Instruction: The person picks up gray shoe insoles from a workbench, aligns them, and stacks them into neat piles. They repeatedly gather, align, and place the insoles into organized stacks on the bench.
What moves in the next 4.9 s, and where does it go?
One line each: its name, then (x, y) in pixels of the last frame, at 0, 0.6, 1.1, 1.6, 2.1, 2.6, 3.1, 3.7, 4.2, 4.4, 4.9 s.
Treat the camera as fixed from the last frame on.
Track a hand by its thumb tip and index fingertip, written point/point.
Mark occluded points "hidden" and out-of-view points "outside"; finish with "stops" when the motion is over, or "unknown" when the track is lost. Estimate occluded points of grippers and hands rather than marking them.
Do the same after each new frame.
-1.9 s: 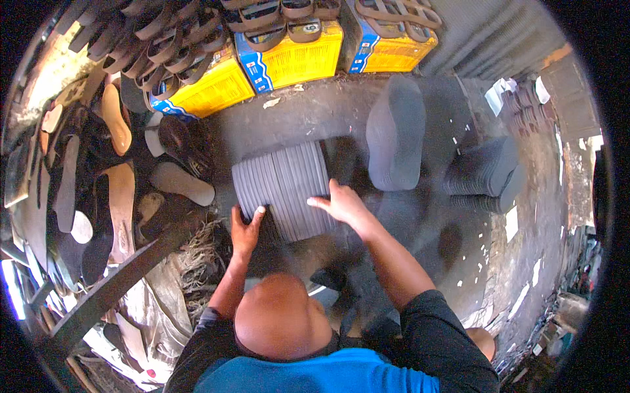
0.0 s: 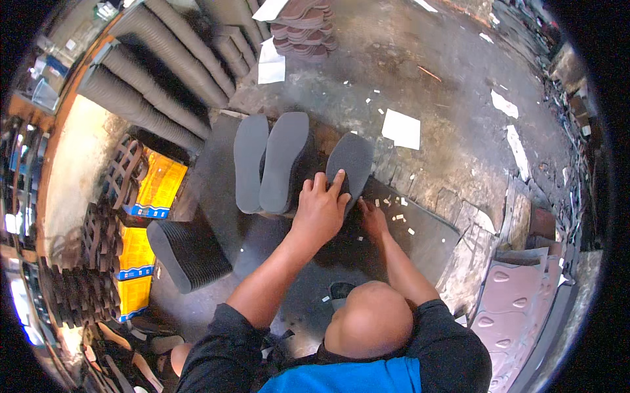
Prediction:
stack of gray insoles: (348, 172) (320, 170) (328, 169) (333, 166) (354, 183) (355, 190) (351, 189) (359, 187) (399, 185) (415, 127) (303, 8)
stack of gray insoles: (285, 162) (285, 162) (287, 161) (291, 161) (312, 186) (313, 191) (310, 189) (322, 189) (341, 184) (342, 109) (252, 18)
left hand: (346, 195)/(340, 173) (288, 229)/(280, 216) (297, 230)/(288, 214) (295, 206)/(299, 201) (314, 225)/(317, 223) (297, 198)/(314, 195) (301, 183)/(299, 187) (306, 203)/(324, 203) (313, 201)/(338, 205) (303, 129)/(334, 138) (234, 29)/(256, 29)
right hand: (359, 203)/(360, 201) (342, 187)/(346, 176) (345, 185)/(346, 175) (351, 177)/(345, 178) (365, 199)/(353, 202) (371, 182)/(352, 190) (369, 166)/(360, 175) (363, 197)/(351, 199) (406, 197)/(390, 195) (425, 137)/(406, 142) (314, 5)/(306, 17)

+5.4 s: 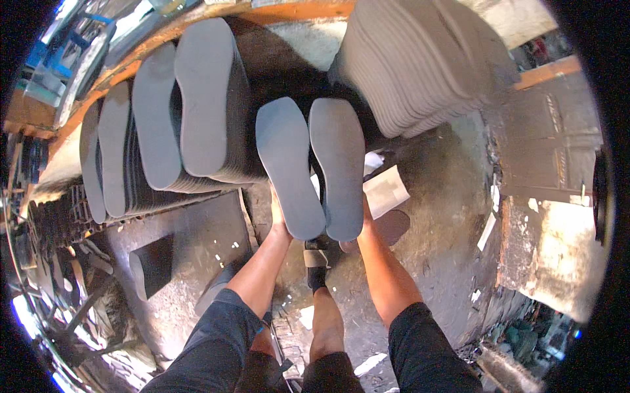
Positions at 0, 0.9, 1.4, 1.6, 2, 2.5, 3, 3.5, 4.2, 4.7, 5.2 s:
stack of gray insoles: (339, 167) (329, 144) (326, 129) (325, 125) (323, 120) (322, 113) (329, 99) hidden hidden hidden hidden
stack of gray insoles: (289, 167) (277, 150) (278, 140) (279, 135) (280, 127) (280, 119) (295, 121) hidden hidden hidden hidden
stack of gray insoles: (151, 267) (151, 267) (151, 267) (151, 267) (151, 267) (151, 267) (151, 267) (151, 267) (151, 267) (144, 264) (162, 326)
left hand: (271, 183)/(295, 177) (271, 173)/(282, 164) (264, 171)/(274, 156) (270, 168)/(276, 151) (262, 165)/(277, 149) (281, 139)/(267, 156) (295, 141)/(281, 152) (165, 302)/(166, 294) (143, 287)/(138, 275) (127, 272)/(125, 262) (155, 375)/(155, 379)
right hand: (351, 183)/(338, 180) (336, 155)/(321, 153) (335, 150)/(320, 145) (342, 154)/(326, 144) (348, 153)/(332, 142) (340, 139)/(339, 144) (344, 122)/(349, 141) (298, 290)/(303, 286) (172, 278)/(177, 279) (158, 259)/(167, 256) (224, 338)/(224, 306)

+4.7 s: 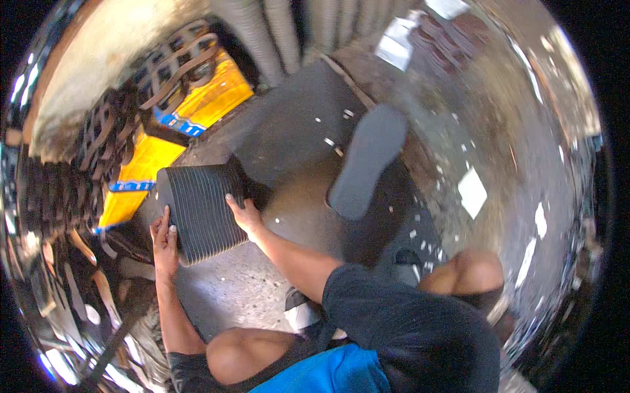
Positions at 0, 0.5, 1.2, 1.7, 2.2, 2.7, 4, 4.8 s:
stack of gray insoles: (367, 163) (367, 163) (367, 163) (367, 163) (340, 150) (344, 153) outside outside
stack of gray insoles: (203, 211) (314, 68) (399, 189) (396, 173) (383, 171) (389, 173) outside outside
right hand: (227, 196)/(238, 203) (477, 48)/(422, 44) (402, 204)/(397, 205) (396, 188)/(384, 187) (400, 188)/(393, 184) (399, 188)/(385, 182) outside outside

